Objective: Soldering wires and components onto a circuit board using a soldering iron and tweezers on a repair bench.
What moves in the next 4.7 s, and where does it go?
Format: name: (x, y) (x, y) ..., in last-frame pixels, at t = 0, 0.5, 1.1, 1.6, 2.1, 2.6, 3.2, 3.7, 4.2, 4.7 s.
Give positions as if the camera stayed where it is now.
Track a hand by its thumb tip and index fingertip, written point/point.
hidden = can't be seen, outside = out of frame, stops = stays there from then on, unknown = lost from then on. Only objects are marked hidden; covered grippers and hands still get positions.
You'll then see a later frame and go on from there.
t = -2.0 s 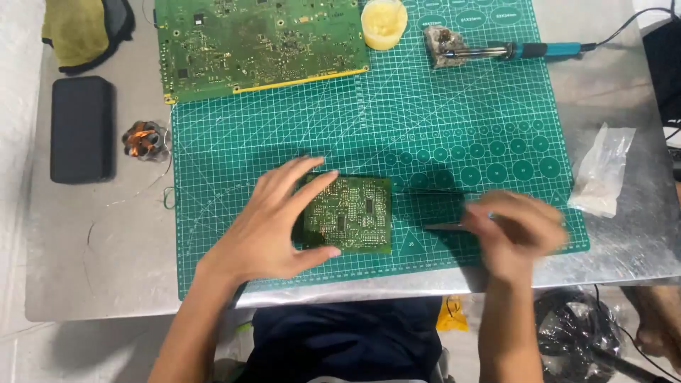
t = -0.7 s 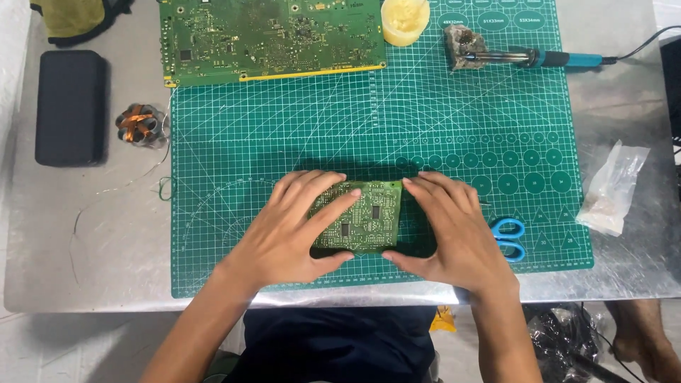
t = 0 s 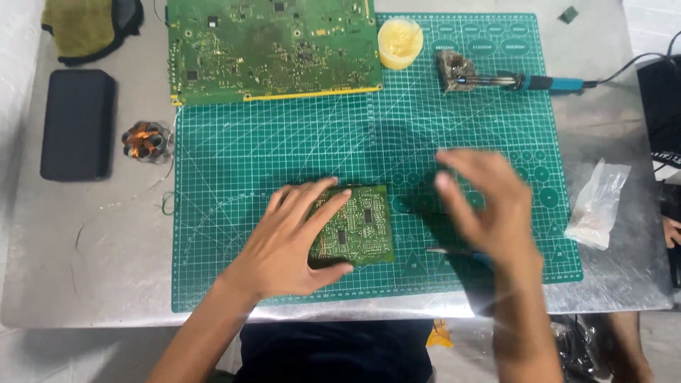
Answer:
small green circuit board: (350, 224) (343, 222) (344, 216) (343, 214) (344, 213) (345, 215) (347, 216) (343, 212) stops
teal and black soldering iron: (524, 82) (524, 82) (524, 82) (524, 82) (524, 82) (524, 82) (524, 82) (524, 83) (470, 162) (454, 160)
thin flux applicator stick: (408, 38) (409, 42) (404, 168) (391, 189) (392, 200) (395, 191) (422, 28) (409, 41) stops
left hand: (353, 268)/(349, 193) (346, 266)/(342, 194) (343, 258)/(341, 192) (344, 255)/(343, 192) (345, 255)/(344, 191) (346, 258)/(344, 192) (346, 260)/(344, 193) (343, 255)/(342, 188) (343, 255)/(336, 186) (345, 255)/(335, 184)
right hand: (440, 182)/(441, 156) (441, 28)/(436, 36) (422, 170)/(415, 164) (407, 189)/(396, 181) (406, 200)/(395, 197) (410, 192)/(400, 190) (436, 14)/(428, 8) (548, 96)/(541, 77) (485, 128)/(507, 152) (477, 123)/(505, 161)

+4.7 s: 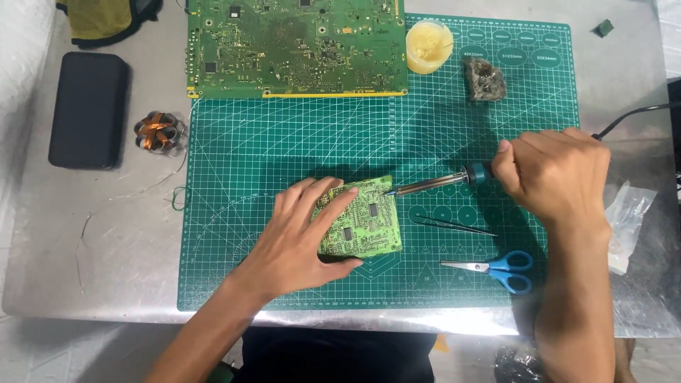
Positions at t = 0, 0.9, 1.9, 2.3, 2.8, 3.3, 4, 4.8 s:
small green circuit board: (356, 218) (358, 218) (359, 218) (360, 218) (360, 218) (369, 216) stops
teal and black soldering iron: (477, 172) (477, 173) (480, 175) (475, 176) (476, 177) (567, 123) (572, 101) (568, 102)
right hand: (507, 137)/(532, 179) (509, 138)/(534, 178) (511, 140)/(533, 178) (508, 140)/(530, 178) (509, 143)/(531, 178) (599, 110)/(607, 143) (585, 106)/(599, 110) (571, 115)/(599, 104)

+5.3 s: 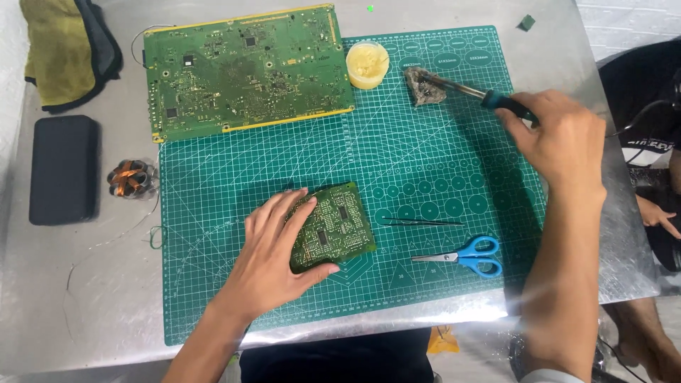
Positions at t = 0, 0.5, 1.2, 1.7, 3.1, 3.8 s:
teal and black soldering iron: (492, 100) (490, 106) (493, 104) (512, 102) (504, 101) (505, 100)
right hand: (501, 111)/(516, 97) (503, 127)/(520, 105) (507, 120)/(519, 104) (528, 117)/(538, 102) (512, 115)/(512, 92) (511, 117)/(513, 83)

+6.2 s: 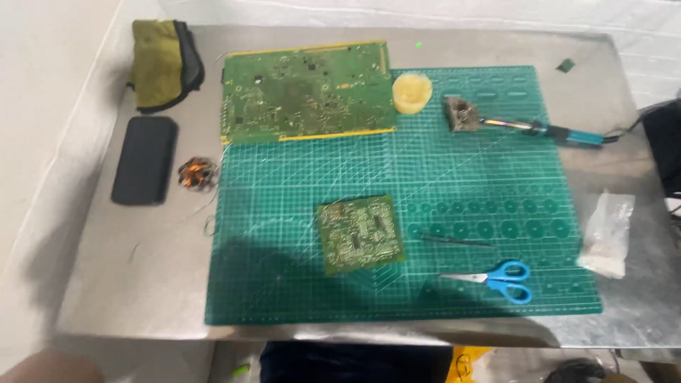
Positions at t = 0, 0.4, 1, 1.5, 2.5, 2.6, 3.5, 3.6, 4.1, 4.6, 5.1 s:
teal and black soldering iron: (543, 130) (543, 130) (543, 130) (543, 130) (543, 130) (543, 130) (543, 130) (543, 130) (562, 121) (581, 118) (557, 115)
long thin solder wire: (165, 222) (165, 222) (165, 222) (165, 222) (165, 222) (165, 222) (165, 222) (165, 222) (165, 222) (158, 225) (150, 227)

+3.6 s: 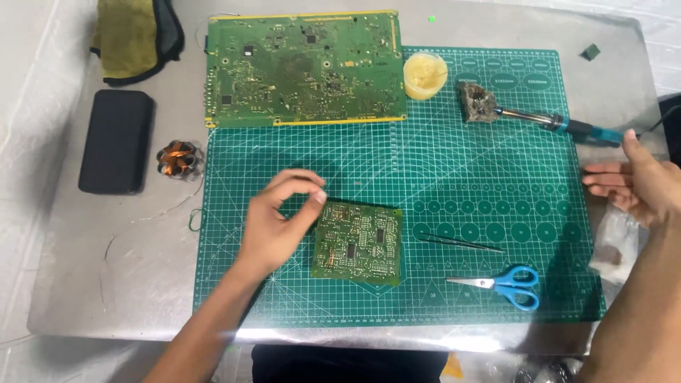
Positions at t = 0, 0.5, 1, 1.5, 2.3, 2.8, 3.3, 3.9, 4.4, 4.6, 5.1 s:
small green circuit board: (358, 243) (358, 243) (358, 243) (358, 243) (358, 243) (362, 243) (353, 272) (370, 263) stops
teal and black soldering iron: (561, 123) (581, 114) (617, 119) (588, 114) (596, 111) (541, 183) (501, 182) (509, 183) (492, 190) (488, 192) (486, 193)
long thin solder wire: (139, 218) (139, 218) (133, 221) (126, 225) (198, 219) (209, 217) (210, 212) (206, 208) (198, 214) stops
left hand: (322, 199)/(326, 196) (340, 221)/(339, 219) (216, 151)/(218, 145) (221, 143)/(220, 144) (319, 239)/(336, 218) (379, 236)/(376, 233) (364, 232)/(363, 239) (374, 244)/(375, 248) (369, 240)/(371, 248) (369, 241)/(368, 252) (364, 244)/(363, 261)
right hand: (625, 131)/(587, 169) (615, 113)/(604, 134) (629, 111)/(626, 127) (635, 104)/(610, 126) (639, 95)/(615, 124) (590, 140)/(562, 159) (548, 145)/(519, 170) (555, 145)/(527, 172) (532, 154)/(507, 176) (527, 156)/(503, 179) (525, 158)/(504, 180)

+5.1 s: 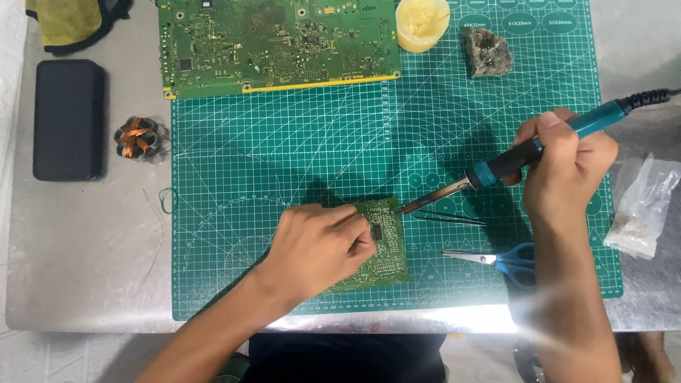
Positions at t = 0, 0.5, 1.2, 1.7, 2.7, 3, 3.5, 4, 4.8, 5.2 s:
left hand: (350, 228)/(349, 248) (354, 226)/(351, 247) (355, 229)/(354, 247) (356, 228)/(354, 245) (358, 225)/(358, 240) (348, 201)/(352, 207) (361, 224)/(359, 240) (365, 228)/(362, 240) stops

